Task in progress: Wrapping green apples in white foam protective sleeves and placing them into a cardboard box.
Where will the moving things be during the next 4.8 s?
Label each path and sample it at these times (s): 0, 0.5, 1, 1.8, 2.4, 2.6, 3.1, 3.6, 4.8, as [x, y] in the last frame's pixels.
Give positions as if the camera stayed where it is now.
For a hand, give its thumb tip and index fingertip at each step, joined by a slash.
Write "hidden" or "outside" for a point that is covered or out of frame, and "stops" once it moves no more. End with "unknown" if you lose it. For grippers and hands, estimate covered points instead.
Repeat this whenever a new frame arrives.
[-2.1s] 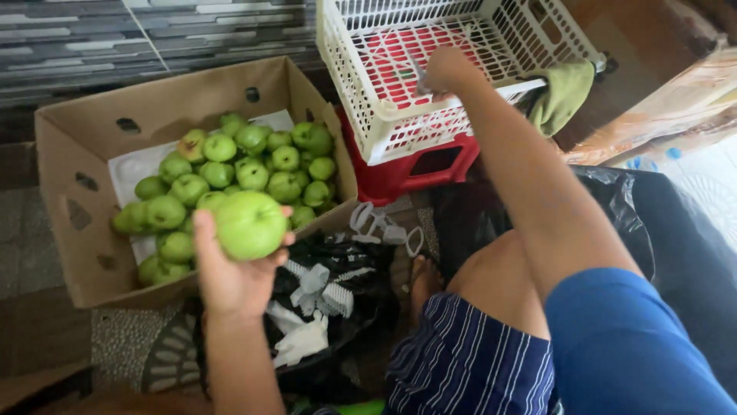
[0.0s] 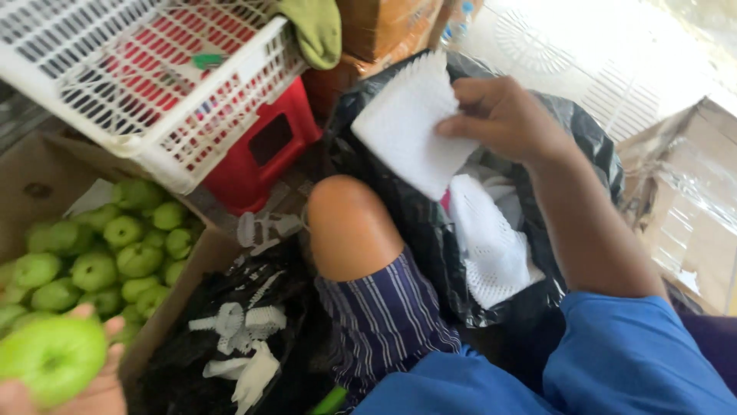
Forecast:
green apple: hidden [196, 389] [175, 356] [195, 334] [166, 283] [151, 301] [149, 232] [137, 249] [140, 297]
white foam net sleeve: [415, 124] [242, 237] [197, 284] [287, 235] [81, 218] [66, 274] [182, 284] [164, 337] [99, 314]
right hand: [439, 132]/[463, 125] [265, 222]/[259, 205] [206, 275]/[217, 271] [187, 204]/[152, 208] [166, 296]/[143, 255] [158, 324]/[128, 280] [159, 224]/[147, 231] [138, 231]/[120, 245] [172, 323]/[125, 261]

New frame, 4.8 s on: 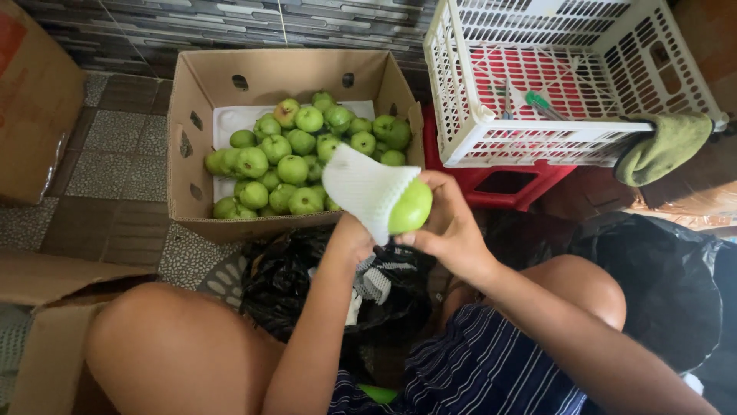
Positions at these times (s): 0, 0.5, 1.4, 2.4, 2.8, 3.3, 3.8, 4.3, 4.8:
green apple: [403, 204] [408, 187] [399, 178] [394, 202] [389, 185] [363, 177] [394, 169] [390, 171] [397, 167]
white foam net sleeve: [368, 188] [385, 174] [367, 151] [398, 202] [370, 174] [356, 172] [381, 164] [389, 167] [390, 163]
left hand: [370, 174]/[367, 169] [338, 172]/[328, 148] [429, 202]/[427, 195] [351, 165]/[357, 178] [329, 181]/[349, 161] [326, 161]/[367, 149] [375, 174]/[338, 150] [378, 178]/[382, 154] [398, 189]/[387, 145]
right hand: [404, 237]/[415, 177] [407, 221]/[427, 165] [418, 187]/[400, 156] [426, 181]/[386, 181] [425, 180]/[396, 166] [386, 201]/[394, 160] [386, 198]/[418, 133] [380, 198]/[397, 140] [383, 189]/[402, 130]

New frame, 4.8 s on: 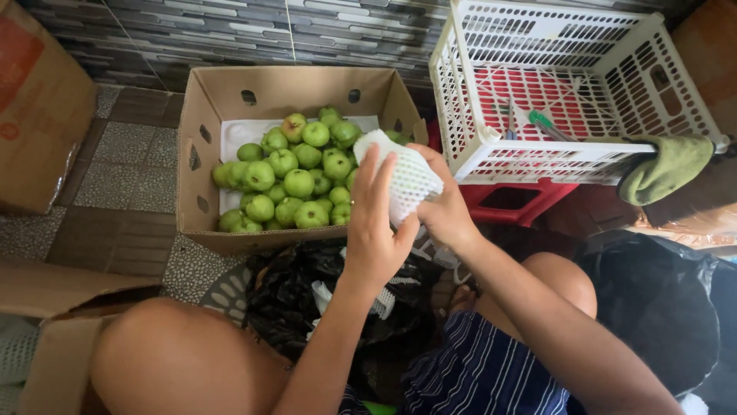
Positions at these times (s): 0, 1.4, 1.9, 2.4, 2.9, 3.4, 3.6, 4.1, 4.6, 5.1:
green apple: [405, 180] [385, 183] [417, 203] [388, 187] [389, 191] [397, 189] [394, 185] [408, 172] [411, 170] [416, 170]
white foam net sleeve: [398, 175] [400, 190] [424, 201] [402, 193] [399, 195] [404, 196] [400, 188] [414, 178] [418, 178] [426, 183]
left hand: [406, 201]/[396, 159] [383, 189]/[379, 151] [451, 238]/[380, 166] [411, 214]/[356, 154] [368, 183]/[385, 156] [403, 208]/[350, 145] [416, 219]/[423, 172] [449, 220]/[464, 210] [444, 224]/[460, 212] [417, 216]/[419, 198]
right hand: [390, 200]/[409, 144] [414, 181]/[429, 157] [421, 194]/[440, 195] [408, 196]/[421, 181] [405, 207]/[408, 152] [410, 197]/[411, 160] [402, 204]/[406, 156] [424, 198]/[430, 143] [426, 190]/[440, 153] [429, 180]/[439, 151]

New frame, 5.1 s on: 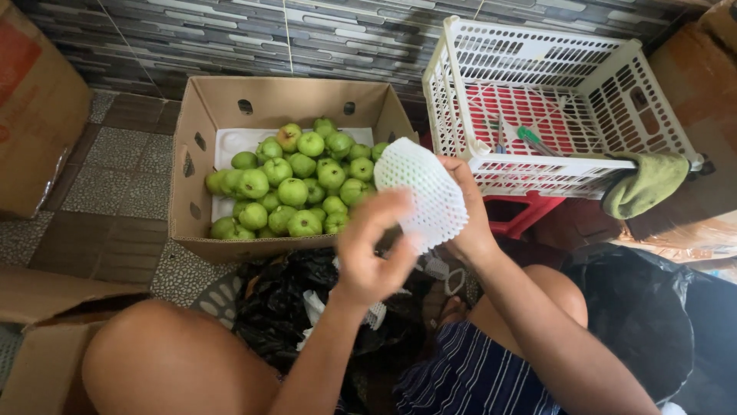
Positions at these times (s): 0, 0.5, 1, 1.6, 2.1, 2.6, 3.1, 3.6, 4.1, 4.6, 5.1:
green apple: [411, 182] [386, 209] [373, 201] [369, 195] [364, 187] [331, 191] [361, 206] stops
white foam net sleeve: [420, 195] [404, 218] [390, 196] [385, 190] [381, 180] [353, 183] [384, 202] [392, 203] [388, 202] [384, 204] [382, 203]
blue-handled scissors: [500, 137] [500, 137] [500, 137] [500, 151] [508, 135] [476, 212] [425, 279] [427, 264] [423, 257] stops
left hand: [413, 226]/[415, 208] [363, 189]/[390, 179] [346, 181]/[371, 183] [342, 179]/[353, 172] [338, 170]/[353, 169] [331, 179]/[322, 169] [369, 196]/[349, 177] [382, 202]/[358, 175] [383, 200]/[357, 175] stops
right hand: [423, 191]/[433, 164] [415, 198]/[413, 181] [523, 109]/[514, 113] [497, 178]/[510, 167] [504, 158]/[520, 157] [491, 242]/[461, 235] [442, 331]/[414, 313] [440, 307]/[412, 301] [435, 295]/[405, 292] [422, 296]/[415, 301] [418, 297]/[416, 300]

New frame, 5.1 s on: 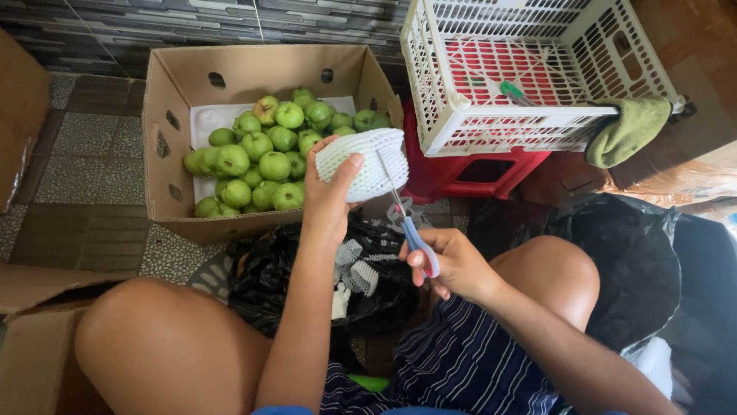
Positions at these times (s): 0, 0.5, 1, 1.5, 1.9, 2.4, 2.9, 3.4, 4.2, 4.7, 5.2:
green apple: [347, 167] [314, 161] [341, 167] [363, 175] [360, 171] [369, 177] [377, 181] [370, 180] [300, 159] [333, 168] [344, 174]
white foam net sleeve: [363, 164] [336, 154] [364, 163] [385, 172] [379, 169] [389, 174] [395, 178] [387, 180] [327, 147] [359, 163] [370, 169]
blue-handled scissors: [405, 216] [411, 234] [412, 221] [418, 207] [416, 206] [421, 201] [426, 193] [442, 183] [390, 248] [394, 221] [395, 218]
left hand: [359, 155]/[338, 139] [322, 148]/[302, 134] [352, 156]/[333, 138] [377, 165]/[354, 142] [374, 163]/[351, 141] [383, 171]/[363, 146] [394, 184]/[375, 152] [383, 181]/[367, 147] [310, 157]/[290, 131] [341, 168]/[324, 136] [348, 170]/[339, 142]
right hand: [404, 256]/[403, 259] [448, 275]/[397, 277] [439, 265]/[397, 263] [428, 249]/[401, 250] [418, 248]/[412, 254] [425, 239]/[410, 246] [433, 229]/[415, 240] [452, 223]/[419, 226] [402, 296]/[384, 287] [394, 258]/[377, 262] [393, 255]/[375, 259]

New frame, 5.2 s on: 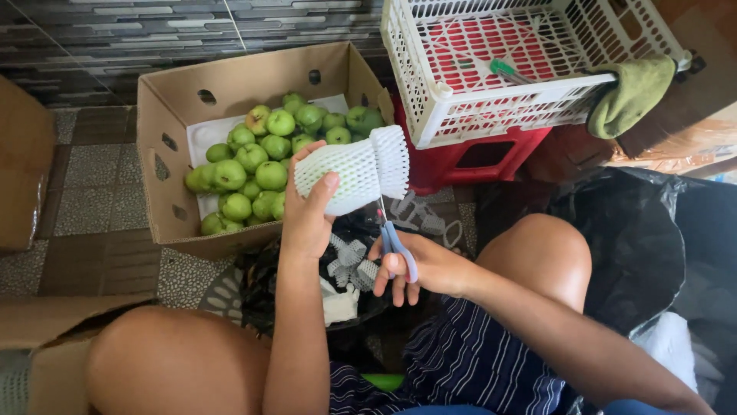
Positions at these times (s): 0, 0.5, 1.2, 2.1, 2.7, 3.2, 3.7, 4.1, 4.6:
green apple: [327, 179] [324, 178] [335, 181] [335, 183] [336, 184] [343, 185] stops
white foam net sleeve: [352, 171] [350, 172] [361, 173] [360, 177] [363, 179] [369, 179] [370, 182] [369, 184] [367, 189]
blue-handled scissors: [383, 217] [384, 218] [391, 211] [393, 209] [394, 214] [401, 203] stops
left hand: [328, 175]/[319, 147] [321, 166]/[321, 146] [337, 176]/[331, 148] [338, 173]/[339, 155] [338, 173]/[339, 157] [345, 176]/[343, 157] [347, 176]/[350, 157] [348, 177]/[352, 159] [344, 179]/[350, 164]
right hand: [382, 255]/[370, 260] [377, 267]/[382, 269] [382, 252]/[382, 261] [389, 247]/[389, 260] [402, 251]/[380, 260] [401, 237]/[385, 254] [403, 229]/[393, 254] [398, 232]/[398, 252] [406, 232]/[396, 256]

